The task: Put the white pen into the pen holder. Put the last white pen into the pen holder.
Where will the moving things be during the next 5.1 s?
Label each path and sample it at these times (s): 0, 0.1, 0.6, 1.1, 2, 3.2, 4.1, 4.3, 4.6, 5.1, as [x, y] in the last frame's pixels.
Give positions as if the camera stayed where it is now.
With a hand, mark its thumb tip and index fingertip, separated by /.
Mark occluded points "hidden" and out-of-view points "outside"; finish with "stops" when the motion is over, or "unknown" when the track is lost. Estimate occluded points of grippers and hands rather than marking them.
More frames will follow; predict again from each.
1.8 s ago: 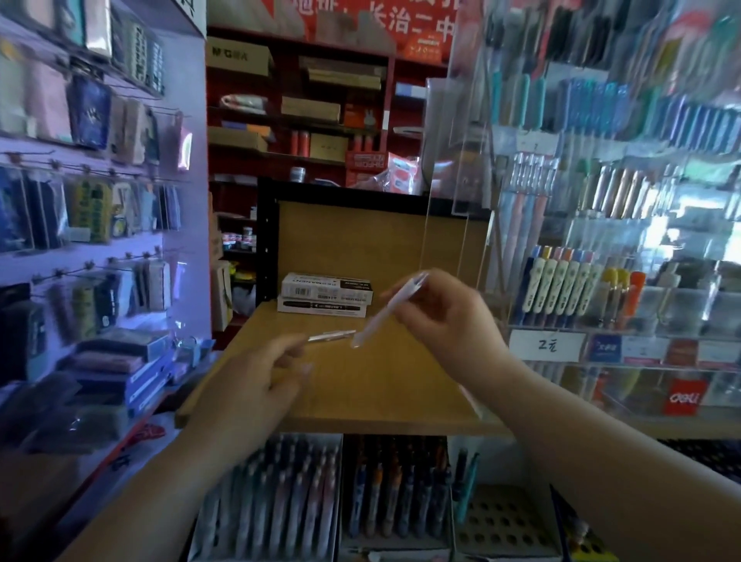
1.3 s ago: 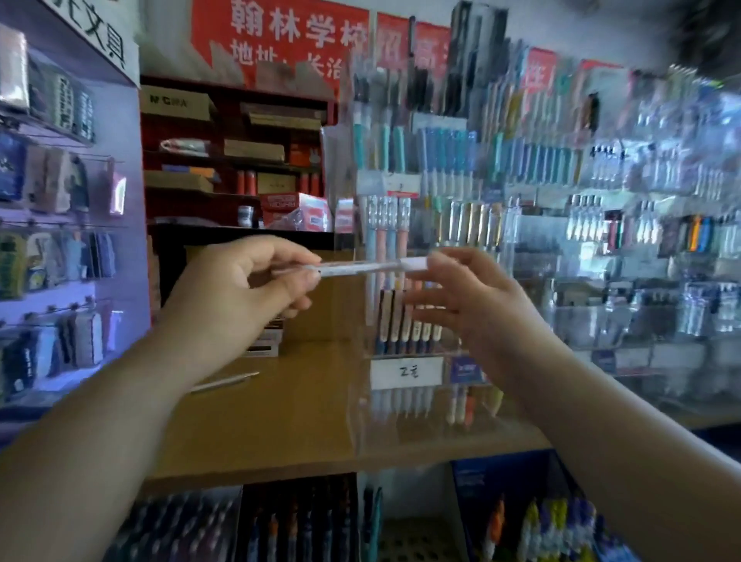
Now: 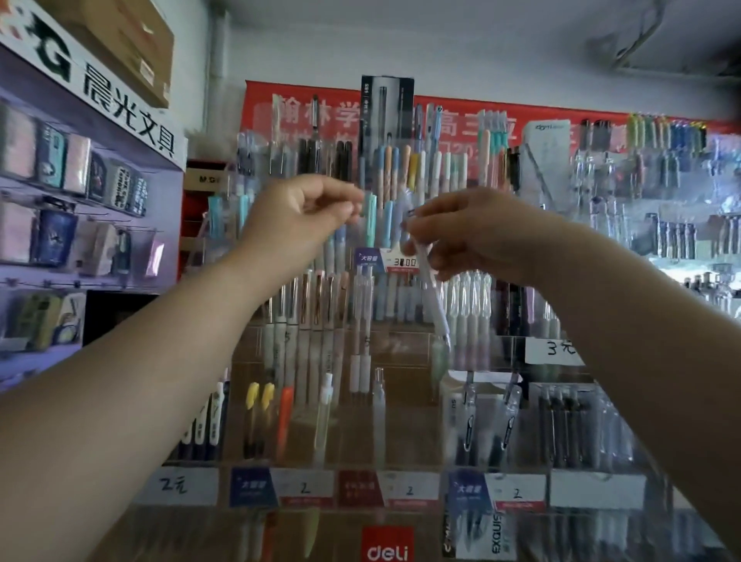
white pen: [428, 278] [424, 256] [396, 251] [389, 292] [379, 331] stops
white pen: [19, 472] [19, 472] [19, 472] [19, 472] [19, 472] [19, 472] [19, 472] [19, 472] [17, 475] [37, 472]
left hand: [353, 204]/[373, 192] [357, 234]/[376, 221] [373, 283]/[380, 253] [371, 282]/[380, 254] [374, 289]/[378, 256] [279, 303]/[289, 285] outside outside outside outside
right hand: [405, 233]/[401, 237] [414, 207]/[419, 209] [391, 204]/[406, 173] [389, 240]/[392, 250] [365, 266]/[380, 290] [368, 289]/[365, 255] [15, 457]/[19, 442] [45, 460]/[42, 439] [49, 468]/[41, 461] [85, 470]/[97, 469]

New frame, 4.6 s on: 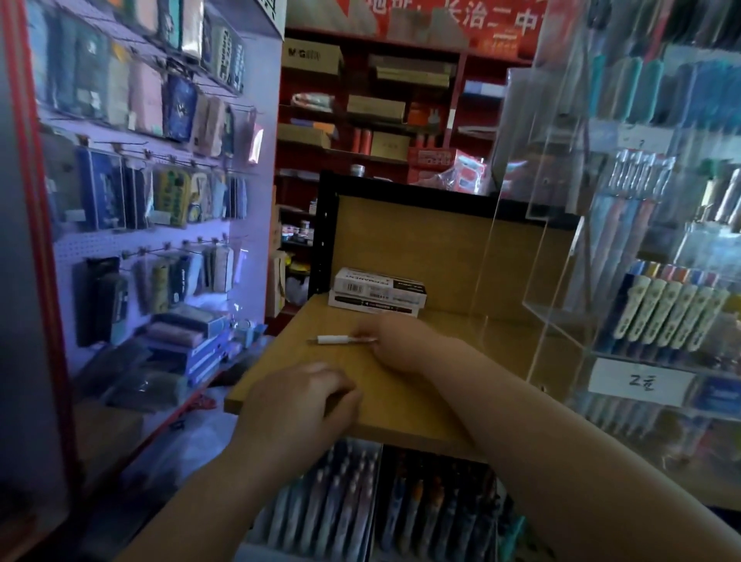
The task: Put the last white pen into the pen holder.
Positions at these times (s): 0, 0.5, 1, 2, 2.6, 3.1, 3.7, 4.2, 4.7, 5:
white pen: [350, 340] [367, 340] [437, 262] outside outside outside outside outside stops
left hand: [361, 389]/[363, 378] [340, 373]/[348, 382] [415, 257]/[430, 240] outside outside stops
right hand: [371, 338]/[347, 330] [403, 345]/[402, 345] [457, 220]/[462, 217] outside outside outside outside outside outside outside

